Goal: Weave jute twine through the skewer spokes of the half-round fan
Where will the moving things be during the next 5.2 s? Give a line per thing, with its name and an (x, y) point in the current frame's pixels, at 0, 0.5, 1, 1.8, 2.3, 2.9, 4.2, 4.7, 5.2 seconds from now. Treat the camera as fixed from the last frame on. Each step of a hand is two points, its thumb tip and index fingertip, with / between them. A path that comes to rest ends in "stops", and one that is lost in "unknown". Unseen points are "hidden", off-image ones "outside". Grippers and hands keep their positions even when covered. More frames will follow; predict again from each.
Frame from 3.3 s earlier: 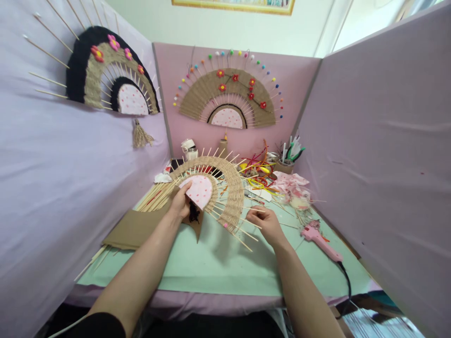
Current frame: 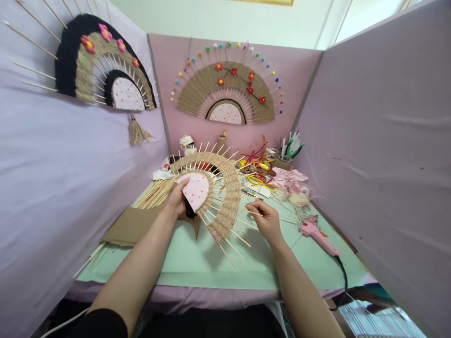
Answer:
half-round skewer fan with plain jute weave: (207, 185) (203, 185) (209, 190) (208, 192) (207, 195) (211, 205) (209, 203) (211, 206) (213, 209)
strand of jute twine: (246, 207) (256, 203) (251, 203) (256, 201) (260, 200) (251, 206) (264, 199) (265, 199) (251, 203)
left hand: (190, 179)/(195, 180) (188, 180)/(194, 179) (196, 184)/(203, 184) (194, 184)/(202, 184) (193, 187)/(200, 187) (197, 190)/(204, 191) (198, 187)/(205, 189) (199, 189)/(204, 193) (201, 192)/(206, 196)
right hand: (248, 206)/(247, 210) (259, 202)/(258, 202) (252, 203)/(250, 206) (259, 201)/(257, 202) (263, 200)/(262, 200) (250, 204)/(249, 209) (268, 199)/(266, 199) (268, 199)/(265, 199) (250, 204)/(247, 207)

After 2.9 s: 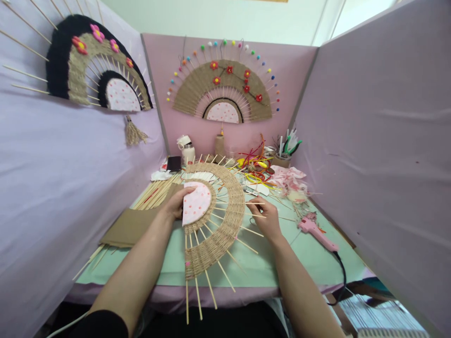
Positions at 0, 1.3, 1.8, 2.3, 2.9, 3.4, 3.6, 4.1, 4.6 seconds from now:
half-round skewer fan with plain jute weave: (210, 205) (208, 203) (209, 205) (211, 208) (211, 208) (210, 211) (211, 215) (212, 216) (213, 218)
strand of jute twine: (249, 205) (262, 197) (263, 197) (249, 202) (255, 198) (265, 195) (267, 194) (251, 202) (254, 199)
left hand: (195, 190)/(203, 191) (196, 187)/(203, 189) (197, 189)/(202, 193) (200, 192)/(204, 196) (200, 192)/(206, 196) (201, 194)/(205, 198) (202, 196)/(206, 199) stops
right hand: (248, 203)/(247, 207) (265, 197)/(264, 197) (265, 197)/(263, 197) (248, 202)/(245, 205) (257, 198)/(254, 198) (268, 195)/(265, 194) (269, 195)/(266, 194) (248, 201)/(246, 206) (255, 198)/(252, 200)

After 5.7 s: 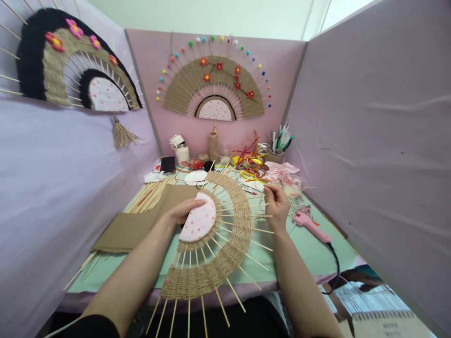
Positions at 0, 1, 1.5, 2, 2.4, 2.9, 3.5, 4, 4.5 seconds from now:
half-round skewer fan with plain jute weave: (214, 225) hidden hidden (200, 208) (191, 180) (191, 175) (172, 167) (167, 162) (177, 159)
strand of jute twine: (264, 188) (248, 204) (240, 213) (222, 206) (218, 206) (223, 204) (224, 219) (247, 191) (249, 192)

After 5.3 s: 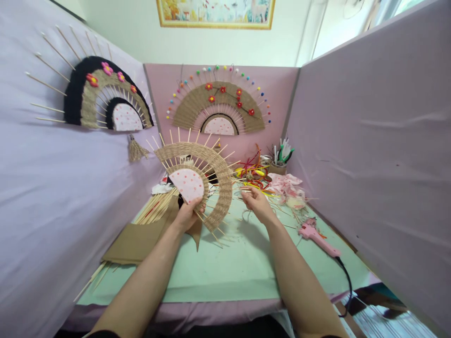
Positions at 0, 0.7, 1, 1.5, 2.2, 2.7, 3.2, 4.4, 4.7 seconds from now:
half-round skewer fan with plain jute weave: (197, 176) (195, 175) (195, 176) (197, 180) (195, 178) (194, 178) (198, 182) (188, 181) (189, 179)
strand of jute twine: (245, 202) (247, 197) (247, 198) (240, 207) (235, 199) (237, 202) (230, 208) (234, 212) (237, 211)
right hand: (243, 192)/(241, 188) (247, 189)/(245, 189) (249, 189)/(243, 190) (244, 190)/(231, 194) (238, 195)/(235, 201) (242, 206)/(236, 203) (239, 211)/(226, 207) (240, 216)/(233, 213) (243, 215)/(238, 212)

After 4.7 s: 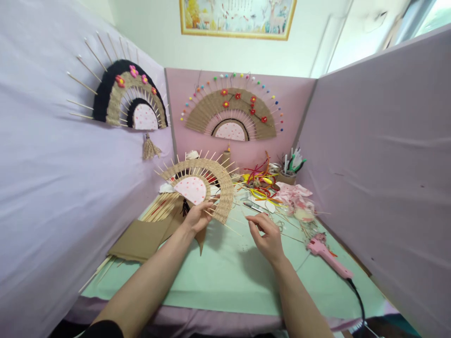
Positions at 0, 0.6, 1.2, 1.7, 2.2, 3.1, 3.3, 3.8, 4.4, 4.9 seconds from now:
half-round skewer fan with plain jute weave: (199, 180) (216, 181) (210, 185) (211, 186) (209, 183) (213, 186) (215, 187) (214, 187) (218, 187) (226, 194)
strand of jute twine: (246, 218) (246, 216) (240, 225) (237, 230) (257, 234) (241, 238) (247, 235) (263, 235) (264, 234) (258, 230)
left hand: (213, 204)/(218, 196) (228, 202)/(233, 196) (223, 208)/(233, 199) (222, 210)/(233, 202) (226, 211)/(236, 198) (227, 211)/(237, 203) (228, 213)/(238, 204) (230, 215)/(240, 204) (231, 217)/(242, 208) (236, 221)/(249, 212)
right hand: (252, 223)/(246, 219) (250, 222)/(244, 215) (242, 229)/(235, 227) (239, 233)/(232, 233) (260, 236)/(258, 239) (240, 245)/(236, 250) (249, 237)/(246, 240) (267, 236)/(267, 238) (268, 232)/(266, 235) (254, 225)/(252, 228)

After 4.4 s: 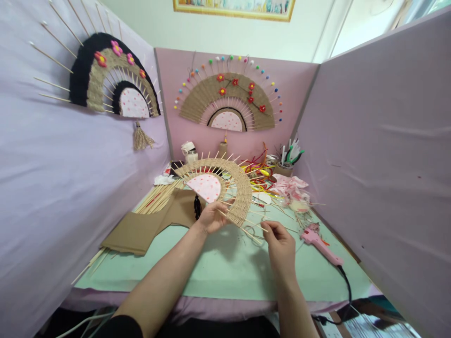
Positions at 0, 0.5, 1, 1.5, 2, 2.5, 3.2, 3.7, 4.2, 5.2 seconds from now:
half-round skewer fan with plain jute weave: (213, 179) (221, 186) (214, 183) (217, 183) (229, 188) (220, 182) (210, 170) (213, 179) (210, 180) (202, 177)
strand of jute twine: (259, 225) (253, 222) (247, 224) (247, 226) (263, 217) (252, 218) (236, 225) (239, 223) (242, 220) (249, 207)
left hand: (226, 209)/(237, 200) (231, 213)/(245, 204) (228, 209)/(238, 200) (230, 211)/(242, 201) (230, 217)/(246, 203) (217, 206)/(230, 182) (203, 202)/(219, 176) (210, 207)/(224, 196) (210, 208)/(224, 201) (209, 206)/(219, 197)
right hand: (263, 224)/(261, 226) (250, 217)/(247, 220) (250, 226)/(246, 220) (244, 226)/(242, 225) (261, 214)/(259, 216) (254, 222)/(252, 219) (258, 239)/(258, 210) (233, 215)/(228, 209) (242, 212)/(242, 216) (253, 202)/(251, 205)

